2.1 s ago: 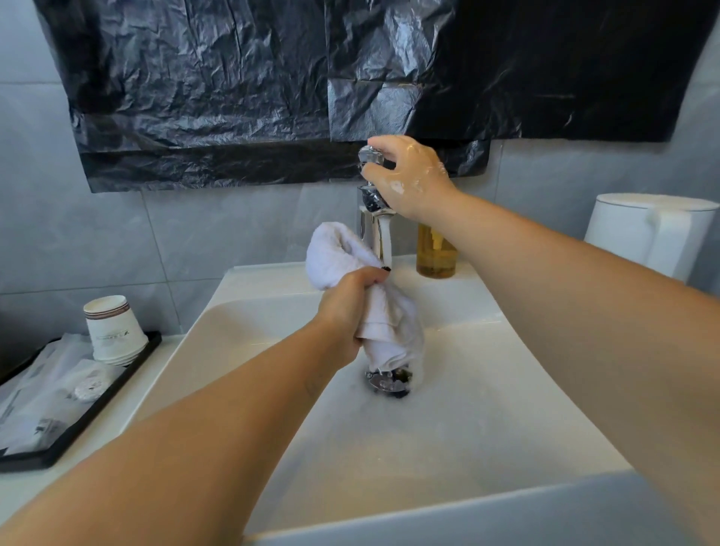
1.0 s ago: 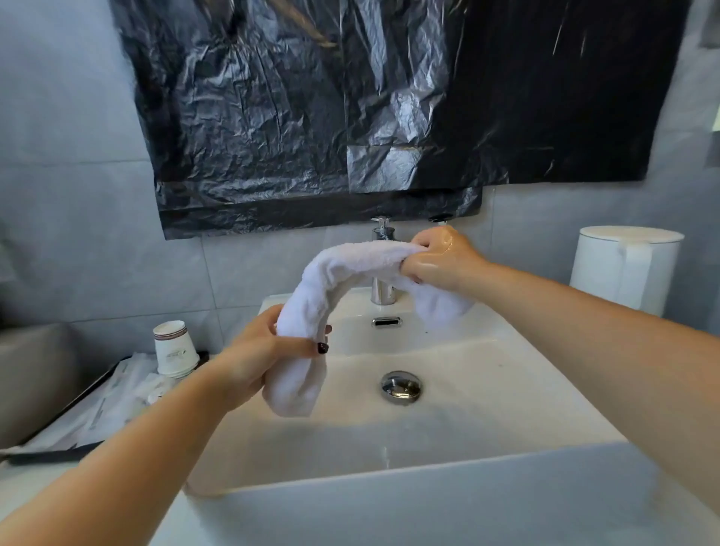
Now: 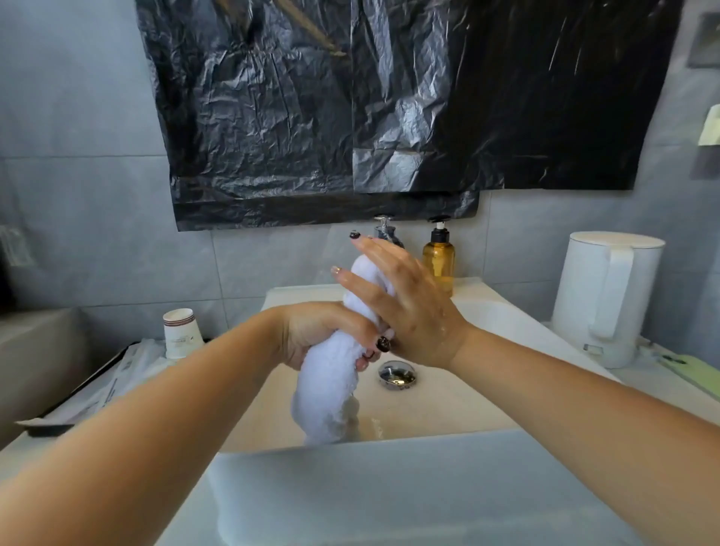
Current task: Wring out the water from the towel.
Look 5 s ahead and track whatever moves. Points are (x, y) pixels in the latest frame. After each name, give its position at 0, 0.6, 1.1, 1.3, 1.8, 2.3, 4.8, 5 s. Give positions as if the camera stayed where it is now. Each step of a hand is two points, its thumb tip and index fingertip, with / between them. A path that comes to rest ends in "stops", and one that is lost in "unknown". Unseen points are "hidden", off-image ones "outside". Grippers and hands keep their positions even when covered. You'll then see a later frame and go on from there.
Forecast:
white towel with orange lettering: (335, 355) (349, 364) (354, 316) (371, 289) (364, 294) (377, 296) (295, 282) (305, 284)
left hand: (372, 351)/(383, 350) (404, 330)/(393, 332) (381, 271)/(367, 274) (386, 247)/(386, 247) (366, 258)/(361, 257) (401, 330)/(414, 319) (356, 287)/(342, 292) (362, 289)/(354, 293)
right hand: (359, 310)/(342, 265) (403, 321)/(403, 301) (382, 318)/(410, 244) (333, 350)/(342, 317) (333, 321)/(345, 321) (338, 271)/(344, 270) (371, 303)/(364, 312) (365, 305)/(368, 323)

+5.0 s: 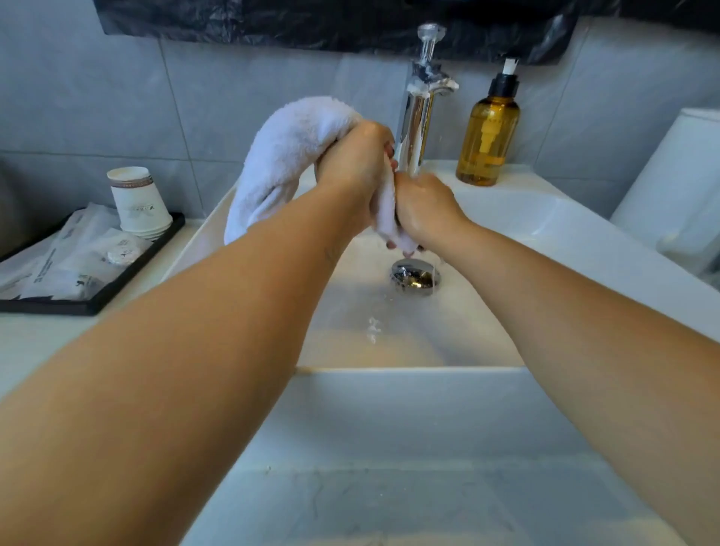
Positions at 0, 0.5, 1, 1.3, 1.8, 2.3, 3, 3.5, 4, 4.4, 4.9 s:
white towel with orange lettering: (302, 135) (299, 144) (289, 150) (287, 145) (285, 141) (281, 137) (286, 136) (286, 146) (290, 149) (307, 162) (368, 211)
left hand: (388, 153)/(378, 153) (385, 151)/(383, 163) (374, 159)/(374, 169) (369, 152)/(372, 163) (362, 150)/(363, 160) (360, 148)/(356, 149) (368, 148)/(366, 155) (369, 159)/(370, 172) (372, 167)/(371, 181) (387, 187)/(384, 198) (419, 263)/(417, 266)
right hand: (387, 181)/(388, 209) (432, 53)/(428, 25) (463, 69)/(466, 56) (413, 172)/(390, 169) (393, 304)/(366, 278) (388, 226)/(386, 235) (404, 245)/(394, 235) (409, 209)/(405, 223) (453, 274)/(419, 272) (463, 280)/(425, 285) (470, 292)/(424, 290)

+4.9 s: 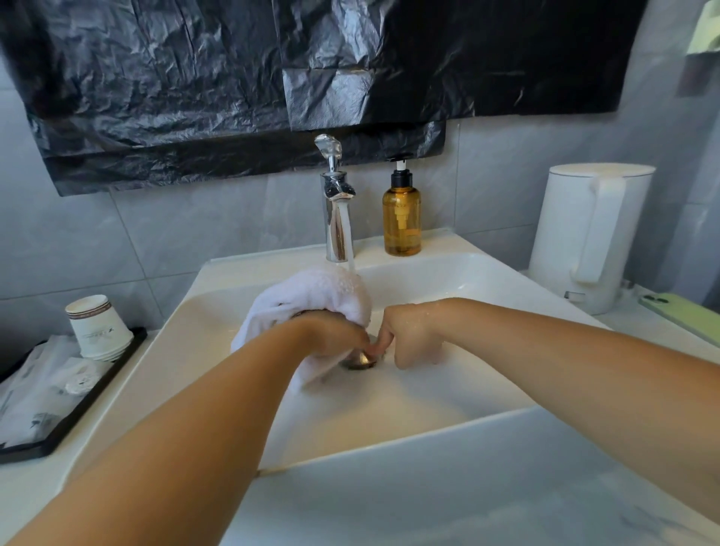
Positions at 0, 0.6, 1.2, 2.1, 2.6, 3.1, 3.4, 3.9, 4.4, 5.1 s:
white towel with orange lettering: (304, 298) (314, 302) (355, 314) (351, 339) (365, 306) (391, 348) (386, 344) (392, 337) (381, 312) (334, 346)
left hand: (357, 336)/(357, 339) (361, 360)/(363, 358) (372, 264)/(381, 273) (340, 285)/(365, 292) (312, 228)/(330, 248) (325, 280)/(330, 296) (312, 274)/(323, 279) (293, 304)/(292, 305) (303, 216)/(312, 212) (308, 281)/(304, 276)
right hand: (407, 354)/(370, 358) (398, 351)/(381, 359) (362, 271)/(363, 250) (347, 279)/(360, 265) (402, 249)/(404, 247) (393, 276)/(414, 271) (408, 292)/(396, 289) (427, 284)/(427, 273) (376, 279)/(385, 277) (322, 285)/(354, 221)

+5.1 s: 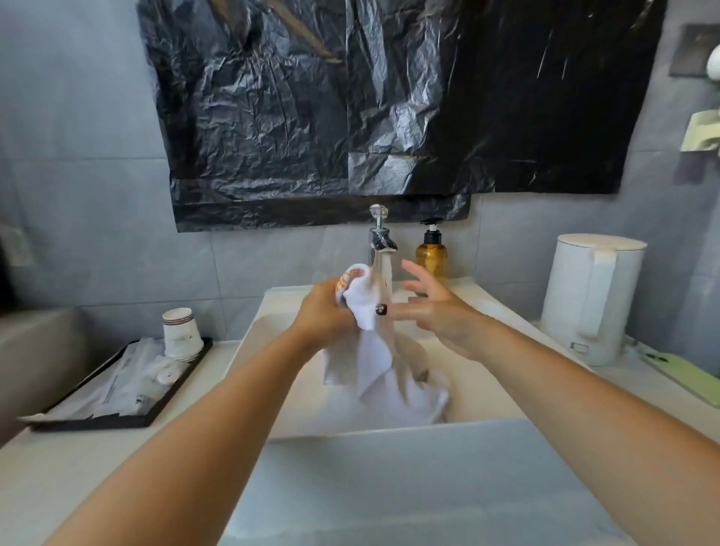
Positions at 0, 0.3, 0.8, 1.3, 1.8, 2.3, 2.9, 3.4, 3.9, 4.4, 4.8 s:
white towel with orange lettering: (377, 360) (369, 330) (396, 347) (351, 339) (398, 319) (407, 359) (395, 394) (391, 299) (385, 353) (388, 378) (385, 359)
left hand: (363, 310)/(358, 307) (320, 256)/(331, 269) (393, 353)/(360, 297) (327, 264)/(341, 262) (339, 346)/(311, 343) (327, 313)/(305, 293) (366, 389)/(356, 376) (356, 226)/(356, 235) (378, 300)/(366, 273) (384, 360)/(374, 358) (386, 345)/(364, 323)
right hand: (375, 314)/(397, 270) (376, 359)/(392, 336) (398, 265)/(398, 267) (368, 339)/(370, 333) (473, 231)/(473, 240) (467, 282)/(471, 273) (419, 387)/(427, 381) (426, 235)/(447, 244) (420, 288)/(436, 294) (398, 363)/(397, 357) (391, 334)/(397, 322)

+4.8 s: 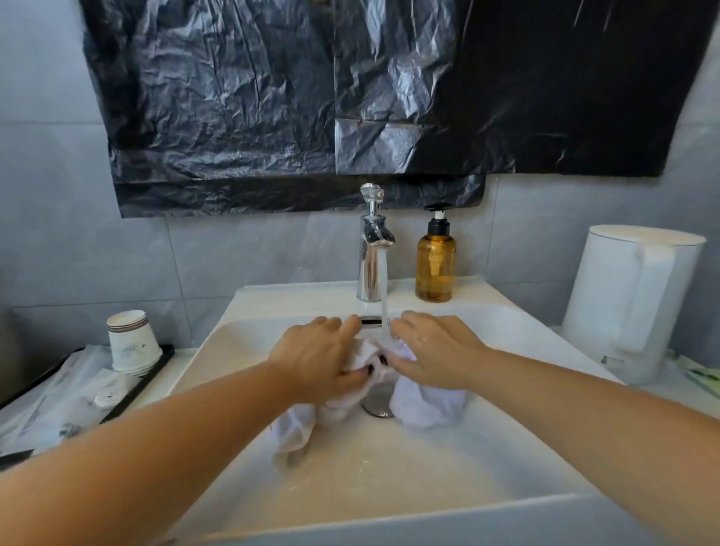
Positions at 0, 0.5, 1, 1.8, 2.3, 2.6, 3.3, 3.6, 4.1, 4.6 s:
white towel with orange lettering: (377, 383) (384, 406) (376, 393) (394, 398) (388, 375) (408, 368) (393, 349) (403, 390) (420, 380) (392, 366)
left hand: (379, 368)/(352, 335) (383, 429)/(384, 364) (373, 367)/(359, 374) (381, 409)/(373, 374) (383, 370)/(368, 369) (386, 373)/(377, 351) (393, 301)/(378, 287) (384, 361)/(364, 376) (381, 413)/(358, 386) (387, 305)/(390, 328)
right hand: (385, 351)/(393, 334) (399, 423)/(385, 370) (391, 373)/(406, 381) (392, 420)/(386, 361) (384, 375)/(389, 361) (442, 347)/(419, 348) (419, 295)/(409, 289) (405, 342)/(414, 348) (470, 302)/(469, 300) (375, 295)/(388, 322)

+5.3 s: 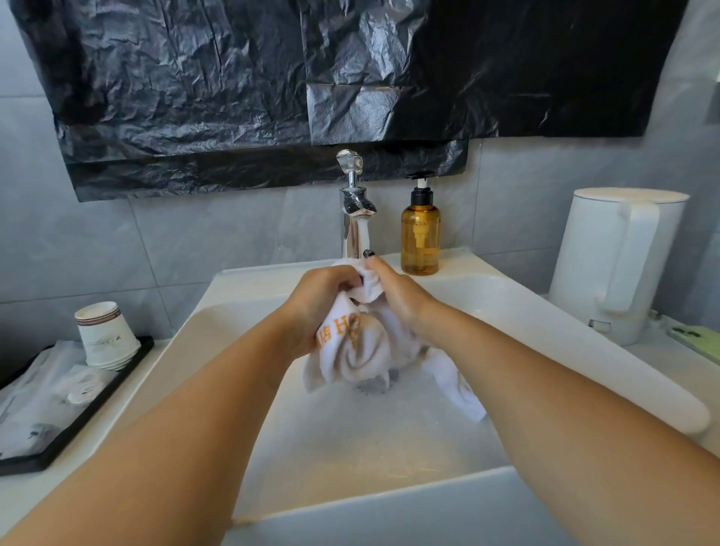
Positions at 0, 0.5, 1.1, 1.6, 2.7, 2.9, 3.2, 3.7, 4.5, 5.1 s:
white towel with orange lettering: (377, 338) (395, 317) (408, 347) (404, 358) (402, 343) (404, 344) (397, 347) (388, 376) (376, 281) (360, 298)
left hand: (363, 288)/(366, 290) (415, 349)/(418, 313) (437, 348)/(435, 330) (418, 324)/(411, 328) (302, 342)/(287, 313) (316, 350)/(310, 317) (316, 333)/(333, 318) (367, 376)/(353, 370) (327, 285)/(342, 282) (391, 328)/(386, 298)
right hand: (357, 254)/(348, 296) (384, 241)/(384, 254) (349, 272)/(351, 260) (367, 263)/(389, 277) (406, 240)/(400, 223) (376, 149)/(379, 120) (336, 175)/(337, 175) (382, 330)/(365, 330) (367, 263)/(355, 260) (368, 235)/(327, 228)

